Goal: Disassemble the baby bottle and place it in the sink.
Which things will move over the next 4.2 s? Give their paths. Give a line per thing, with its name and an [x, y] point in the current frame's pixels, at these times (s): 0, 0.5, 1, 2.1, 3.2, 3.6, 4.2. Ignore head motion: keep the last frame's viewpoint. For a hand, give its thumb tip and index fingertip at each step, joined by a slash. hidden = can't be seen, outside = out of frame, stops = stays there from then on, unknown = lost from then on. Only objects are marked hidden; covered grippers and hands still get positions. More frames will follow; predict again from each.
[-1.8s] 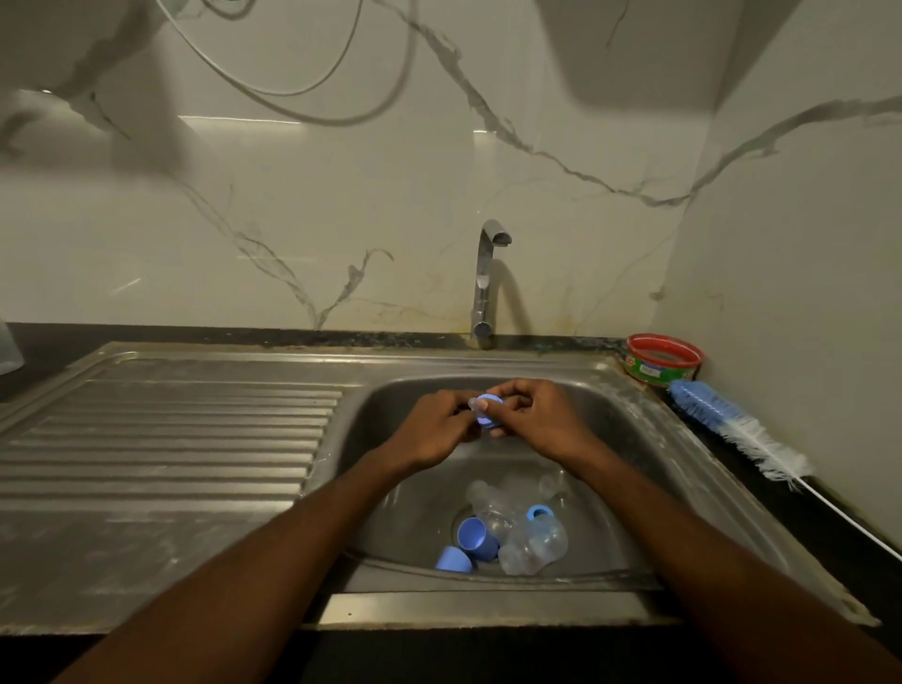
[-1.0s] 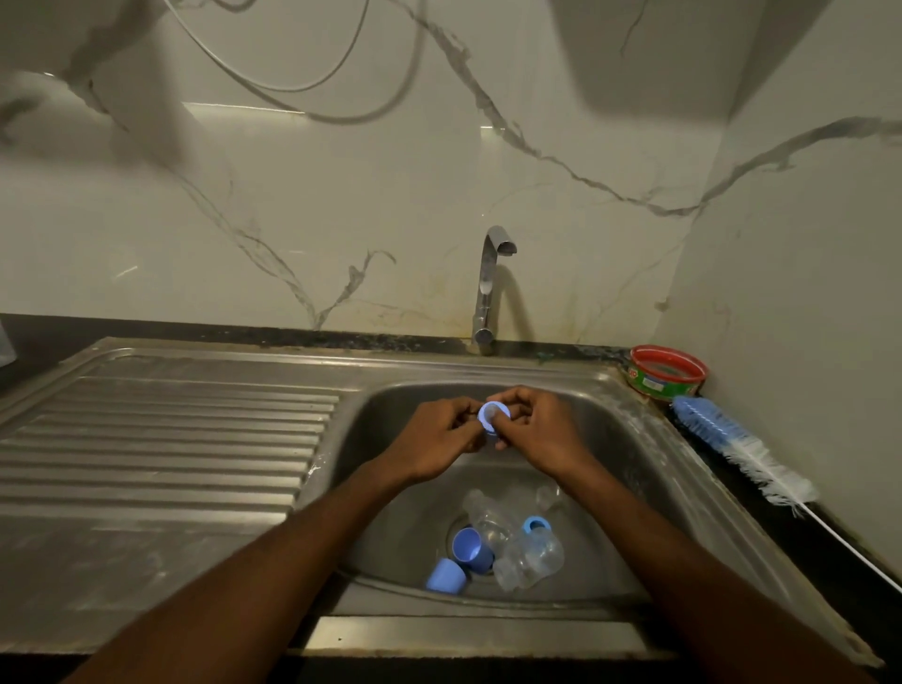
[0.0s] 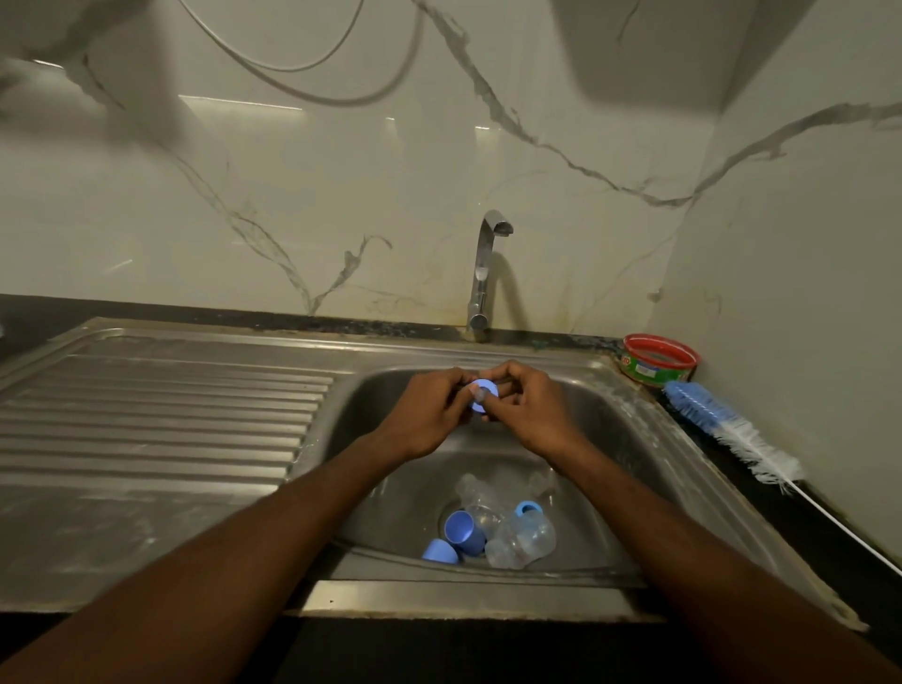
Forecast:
blue bottle collar ring: [483, 395] [482, 401] [495, 410] [427, 504] stops
clear bottle nipple: [481, 396] [463, 402] [436, 424] hidden hidden hidden hidden
left hand: [478, 384]/[478, 385] [463, 386]/[472, 380] [428, 409]/[430, 411] [429, 454]/[429, 448] outside outside [18, 379]/[10, 370]
right hand: [473, 391]/[482, 382] [481, 396]/[478, 382] [511, 406]/[487, 393] [468, 458]/[461, 424] outside outside outside

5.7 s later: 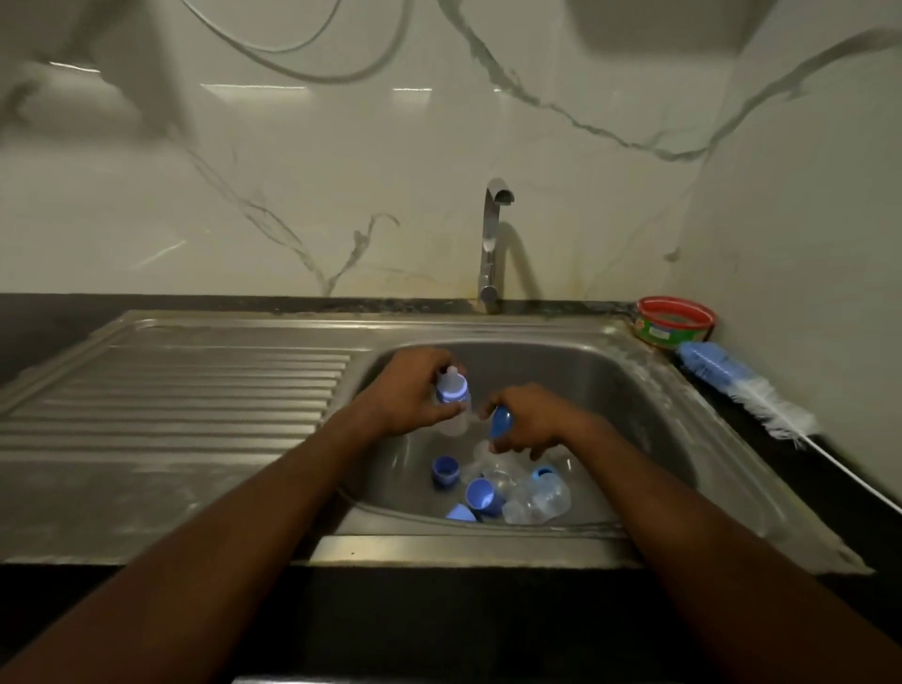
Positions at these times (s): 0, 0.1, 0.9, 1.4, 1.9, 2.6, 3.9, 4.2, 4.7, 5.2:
slim clear baby bottle body: [455, 415] [463, 417] [482, 390] [490, 382] [476, 388] [484, 390] [461, 500] stops
dark blue translucent bottle cap: [500, 422] [504, 425] [423, 490] stops
blue bottle collar ring: [452, 389] [448, 388] [464, 369] [472, 366] [456, 381] [467, 378] [454, 398] [464, 381] [467, 370] [466, 364]
clear bottle nipple: [451, 377] [441, 375] [448, 369] [451, 364] [450, 367] [449, 370] [455, 398] [470, 382] [470, 371] [471, 370]
left hand: [462, 406]/[456, 376] [460, 403]/[454, 374] [477, 365]/[463, 376] [479, 368]/[465, 331] [461, 352]/[446, 380] [467, 374]/[459, 346] [470, 417]/[462, 386] [471, 397]/[464, 365] [465, 372]/[468, 354] [469, 369]/[462, 353]
right hand: [493, 446]/[485, 412] [494, 449]/[489, 412] [474, 423]/[475, 384] [480, 408]/[486, 370] [462, 406]/[470, 380] [467, 414]/[482, 372] [467, 386]/[479, 378] [474, 369]/[471, 366] [475, 370]/[470, 363] [463, 365]/[470, 356]

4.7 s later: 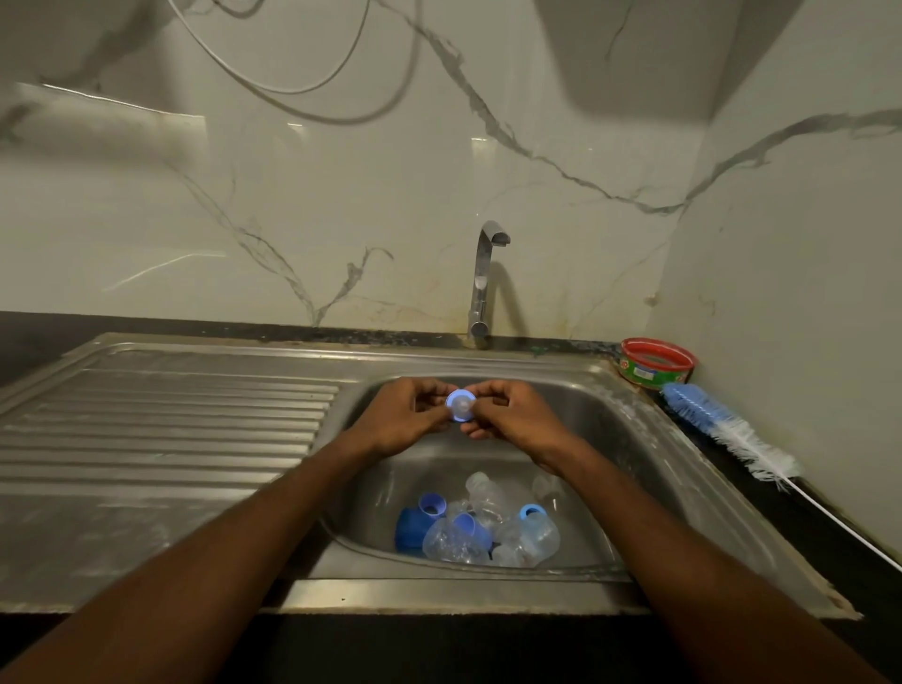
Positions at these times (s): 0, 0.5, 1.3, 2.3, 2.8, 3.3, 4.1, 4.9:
blue bottle collar ring: [461, 405] [460, 399] [458, 394] [451, 391] [468, 391] [457, 387] [452, 387] [467, 395]
clear bottle nipple: [462, 406] [464, 405] [464, 404] [456, 397] [470, 391] [457, 389] [457, 391] [467, 406]
left hand: [458, 406]/[460, 389] [463, 404]/[455, 387] [462, 395]/[462, 374] [461, 392]/[454, 372] [467, 392]/[473, 371] [461, 388]/[458, 376] [461, 381]/[451, 371] [462, 393]/[463, 378]
right hand: [468, 405]/[463, 397] [457, 400]/[463, 390] [467, 393]/[466, 389] [456, 401]/[460, 388] [468, 384]/[474, 390] [452, 387]/[464, 380] [461, 383]/[457, 380] [465, 404]/[473, 389]

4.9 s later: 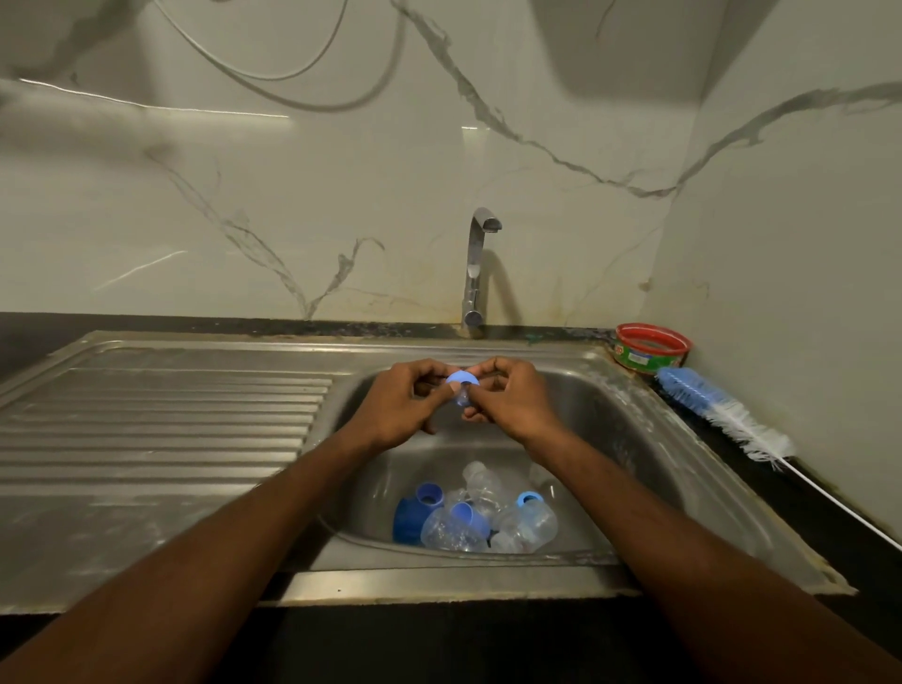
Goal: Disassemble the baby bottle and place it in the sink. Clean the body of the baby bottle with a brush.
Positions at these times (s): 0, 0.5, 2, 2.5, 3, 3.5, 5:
blue bottle collar ring: [462, 384] [463, 381] [489, 384] [491, 387] [496, 386] [500, 425] [409, 528]
clear bottle nipple: [462, 395] [447, 379] [438, 374] [437, 377] [439, 382] [450, 437] hidden
left hand: [456, 382]/[458, 367] [451, 379]/[457, 359] [443, 372]/[445, 348] [448, 373]/[454, 356] [448, 376]/[457, 362] [443, 435]/[447, 427] [458, 335]/[460, 306]
right hand: [460, 393]/[468, 378] [467, 383]/[461, 368] [450, 385]/[455, 384] [451, 386]/[453, 383] [459, 387]/[460, 385] [476, 445]/[493, 437] [479, 439]/[493, 428]

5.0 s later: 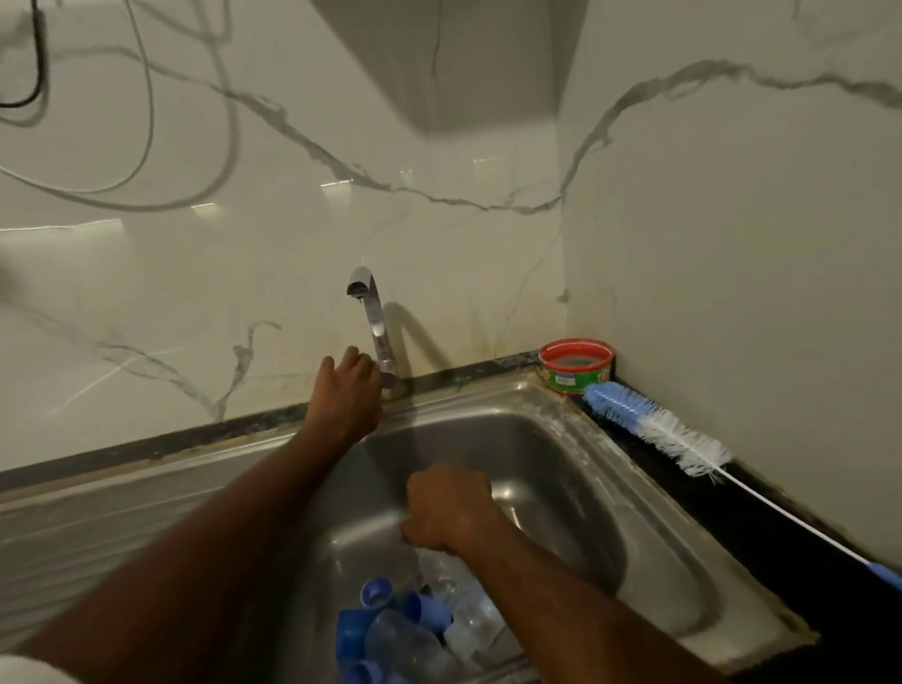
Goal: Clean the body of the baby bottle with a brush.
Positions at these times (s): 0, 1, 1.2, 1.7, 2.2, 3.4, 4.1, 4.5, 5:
slim clear baby bottle body: [409, 650] [409, 650] [409, 650] [409, 650] [409, 650] [447, 594] [446, 565] [373, 435] [373, 422]
blue and white bottle brush: [712, 464] [712, 464] [712, 464] [712, 464] [712, 464] [569, 486] [550, 443] [530, 424] [508, 405]
periwinkle blue bottle cap: [426, 611] [430, 585] [422, 532] stops
clear baby bottle body: [447, 575] [447, 575] [441, 500] [446, 506] [451, 511] stops
wide clear baby bottle body: [479, 628] [504, 623] [493, 570] [493, 561] stops
left hand: [371, 404]/[367, 371] [405, 657]/[408, 642] [404, 584]/[408, 566] [378, 504]/[372, 502] [393, 537]/[398, 508] [431, 591]/[464, 540] [457, 586]/[465, 533] [364, 426]/[362, 431] [389, 436]/[370, 423]
right hand: [404, 523]/[422, 502] [465, 633]/[449, 632] [442, 574]/[418, 549] [426, 511]/[422, 495] [534, 452]/[526, 431] [493, 493]/[505, 446] [487, 420]/[514, 403] [487, 408]/[488, 381] [482, 399]/[479, 382]

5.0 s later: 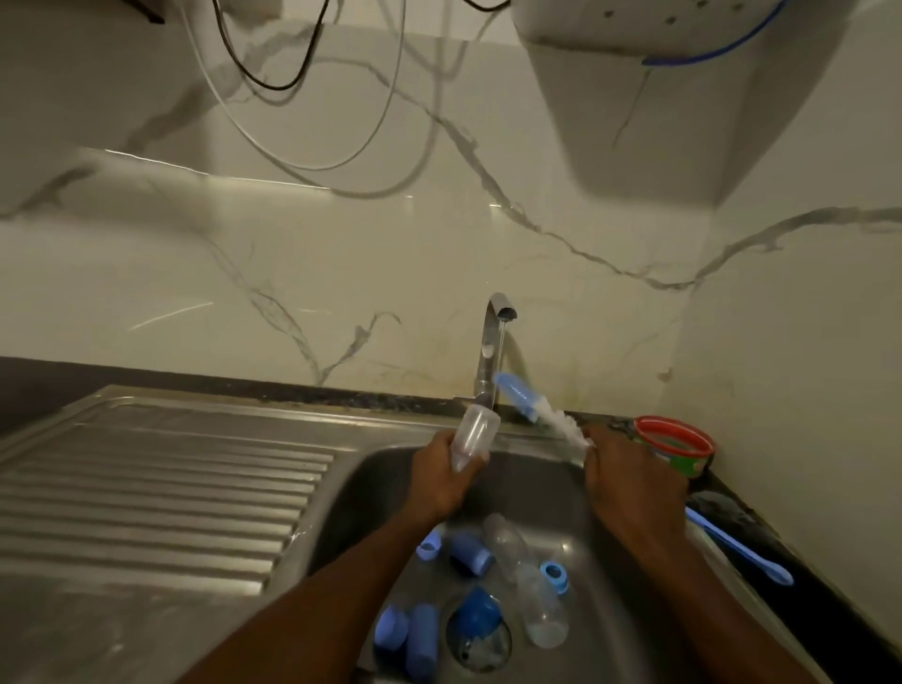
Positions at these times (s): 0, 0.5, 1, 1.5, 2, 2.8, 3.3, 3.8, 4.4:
slim clear baby bottle body: [474, 436] [489, 445] [489, 439] [482, 439] [469, 422] [494, 440] [476, 429] [493, 442] [476, 432]
blue and white bottle brush: [613, 464] [593, 466] [599, 473] [595, 464] [592, 460] [583, 455] [575, 450] [564, 458] [572, 461]
left hand: [485, 453]/[467, 435] [493, 465]/[481, 435] [493, 464]/[477, 434] [488, 463]/[475, 430] [477, 442]/[458, 413] [496, 465]/[483, 429] [484, 451]/[465, 417] [498, 462]/[484, 422] [484, 454]/[468, 411]
right hand: [589, 450]/[587, 432] [568, 449]/[554, 423] [566, 457]/[573, 451] [577, 452]/[567, 427] [577, 449]/[566, 429] [570, 447]/[565, 426] [573, 436]/[581, 435] [554, 447]/[556, 465] [559, 450]/[573, 489]

